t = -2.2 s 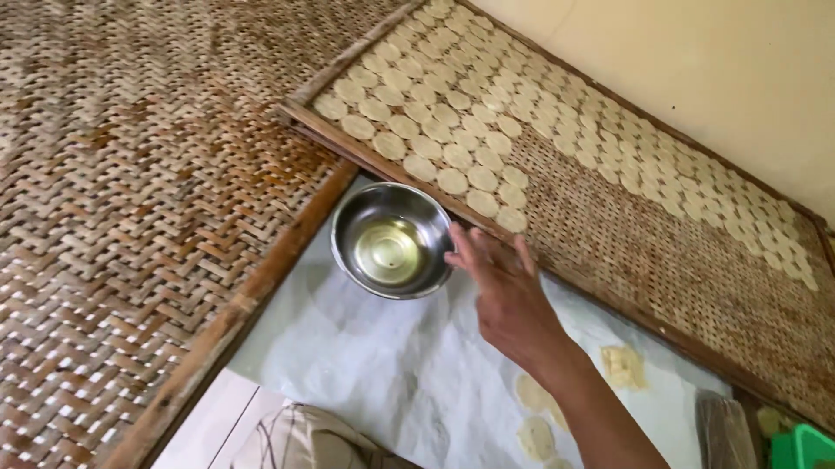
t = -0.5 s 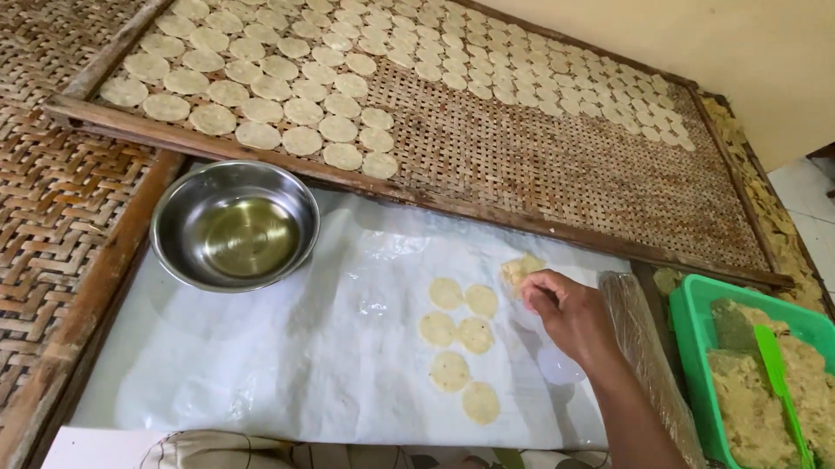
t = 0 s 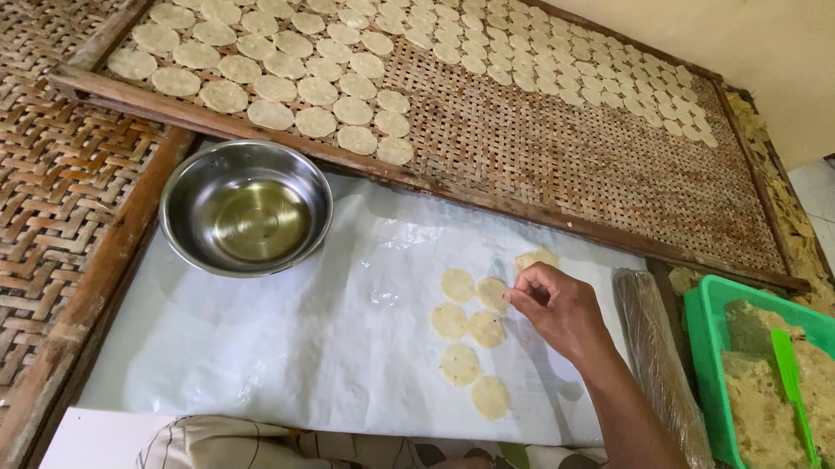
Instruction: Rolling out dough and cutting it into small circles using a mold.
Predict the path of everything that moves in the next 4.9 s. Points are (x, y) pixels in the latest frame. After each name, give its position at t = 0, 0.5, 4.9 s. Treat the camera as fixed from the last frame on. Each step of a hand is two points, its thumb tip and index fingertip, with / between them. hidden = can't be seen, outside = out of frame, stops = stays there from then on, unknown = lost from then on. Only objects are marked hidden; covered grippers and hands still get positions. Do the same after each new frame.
thin round dough disc: (489, 396) (489, 396) (388, 94)
right hand: (517, 296)/(519, 300) (526, 333)/(510, 328) (404, 94)/(406, 80)

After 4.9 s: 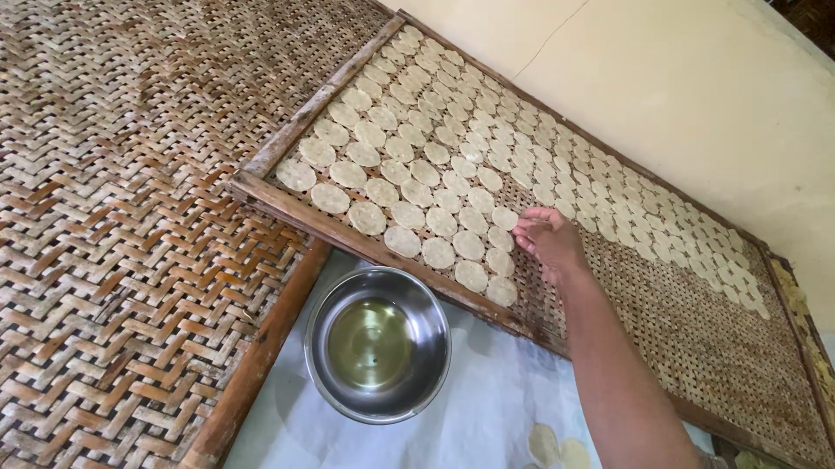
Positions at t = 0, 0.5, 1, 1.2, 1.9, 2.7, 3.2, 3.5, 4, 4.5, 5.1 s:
right hand: (528, 228)/(530, 214) (545, 230)/(541, 219) outside outside outside outside outside outside outside outside outside

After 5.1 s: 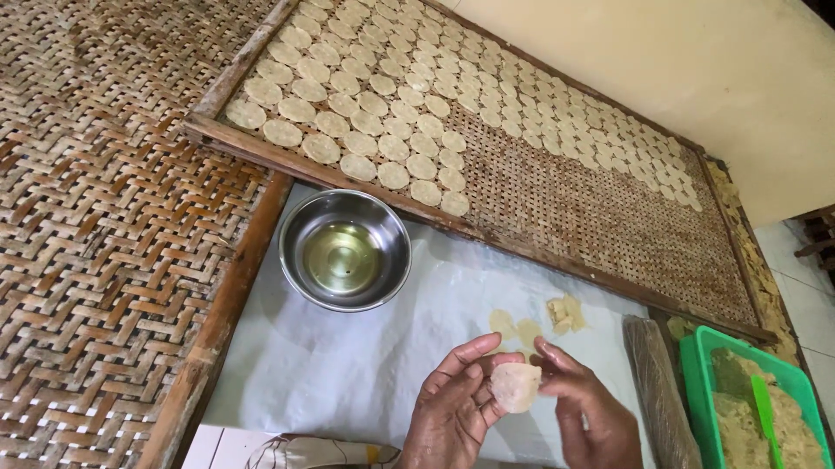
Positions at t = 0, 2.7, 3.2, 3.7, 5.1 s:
thin round dough disc: (515, 386) (459, 123) stops
thin round dough disc: (529, 353) (529, 353) (529, 353) (529, 353) (547, 357)
right hand: (555, 404)/(543, 397) (478, 118)/(468, 114) (476, 126)/(469, 112) (532, 214)/(531, 209) (566, 353)/(554, 342)

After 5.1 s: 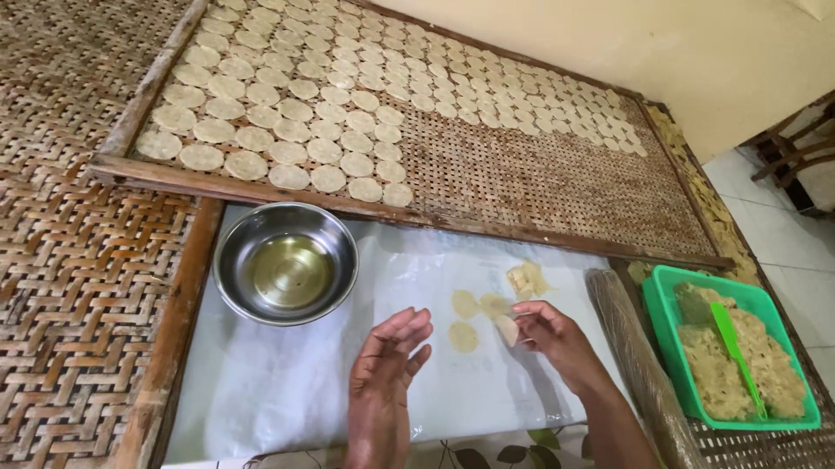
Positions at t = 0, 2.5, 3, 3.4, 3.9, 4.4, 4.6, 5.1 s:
thin round dough disc: (506, 330) (392, 100) (393, 103) stops
right hand: (522, 322)/(511, 313) (403, 95)/(404, 86) (412, 103)/(400, 92) (436, 154)/(440, 153) (508, 339)/(503, 331) (453, 350)/(459, 331) (459, 343)/(456, 323) (480, 334)/(465, 319)

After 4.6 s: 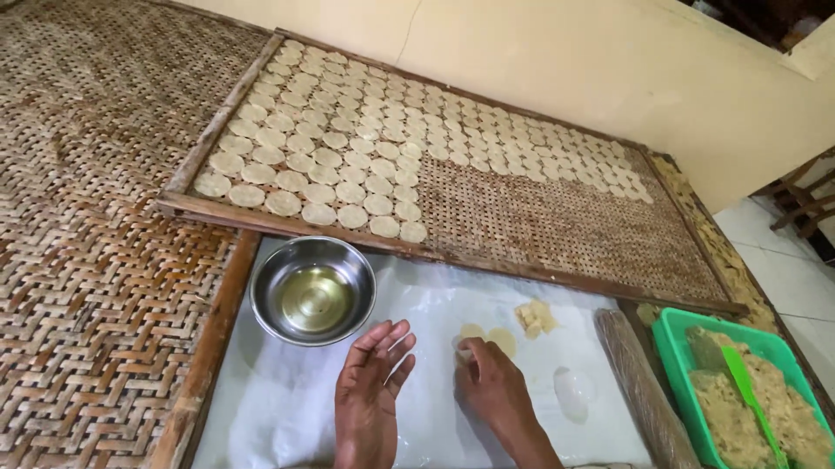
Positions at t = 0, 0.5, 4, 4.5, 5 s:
thin round dough disc: (465, 356) (475, 366) (430, 157) (432, 164) (432, 164)
right hand: (464, 371)/(462, 350) (486, 363)/(471, 348) (439, 154)/(441, 148) (446, 159)/(439, 149) (467, 178)/(461, 173)

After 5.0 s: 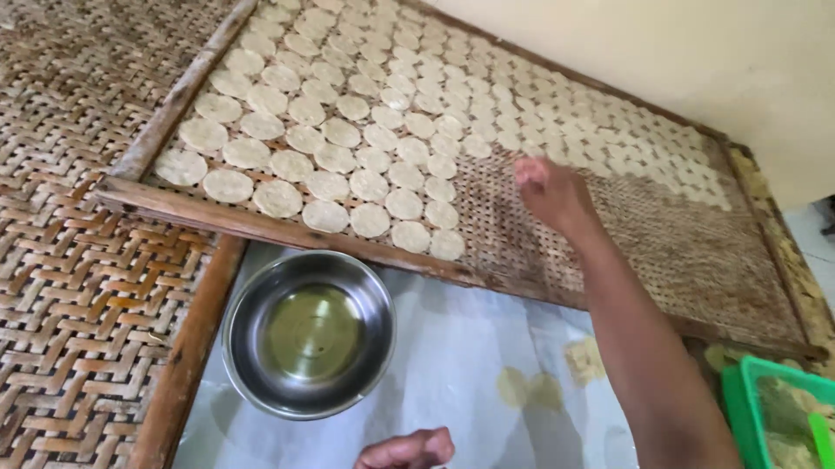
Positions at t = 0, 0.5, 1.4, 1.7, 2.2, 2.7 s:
thin round dough disc: (545, 392) (545, 392) (547, 404) (566, 416) outside (493, 443)
left hand: (419, 466)/(431, 451) (412, 457)/(424, 413) (430, 461)/(443, 420) (458, 455)/(467, 419) (464, 452)/(483, 415) (442, 453)/(464, 404)
right hand: (528, 184)/(519, 175) (570, 386)/(563, 379) (554, 403)/(559, 403) (579, 420)/(573, 406) outside (527, 463)/(519, 398)

